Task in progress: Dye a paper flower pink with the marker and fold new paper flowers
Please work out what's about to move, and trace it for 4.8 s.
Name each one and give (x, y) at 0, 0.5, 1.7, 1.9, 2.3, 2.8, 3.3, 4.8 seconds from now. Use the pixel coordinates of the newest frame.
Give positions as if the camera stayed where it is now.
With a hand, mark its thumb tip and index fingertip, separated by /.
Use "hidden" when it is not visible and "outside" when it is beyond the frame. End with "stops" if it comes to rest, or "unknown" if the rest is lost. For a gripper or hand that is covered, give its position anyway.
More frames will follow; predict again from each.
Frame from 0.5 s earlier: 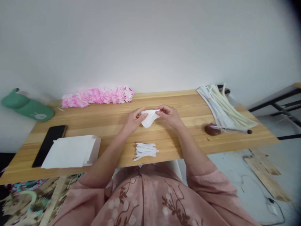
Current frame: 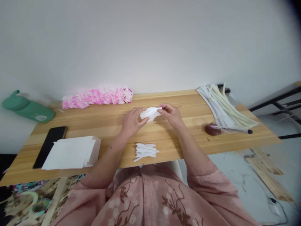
white tissue paper sheet: (150, 114) (151, 112) (150, 116) (149, 116) (148, 115) (149, 118) (148, 119) (149, 121)
left hand: (148, 118)/(146, 110) (146, 115)/(145, 113) (148, 118)/(149, 115) (146, 115)/(148, 115) (146, 114)/(147, 114) (149, 115)/(147, 116) (148, 113)/(145, 116) (149, 117)/(150, 116)
right hand: (158, 110)/(158, 108) (158, 111)/(158, 108) (154, 114)/(153, 113) (155, 112)/(154, 104) (152, 113)/(153, 112) (153, 113)/(154, 114) (152, 113)/(154, 114) (152, 114)/(150, 108)

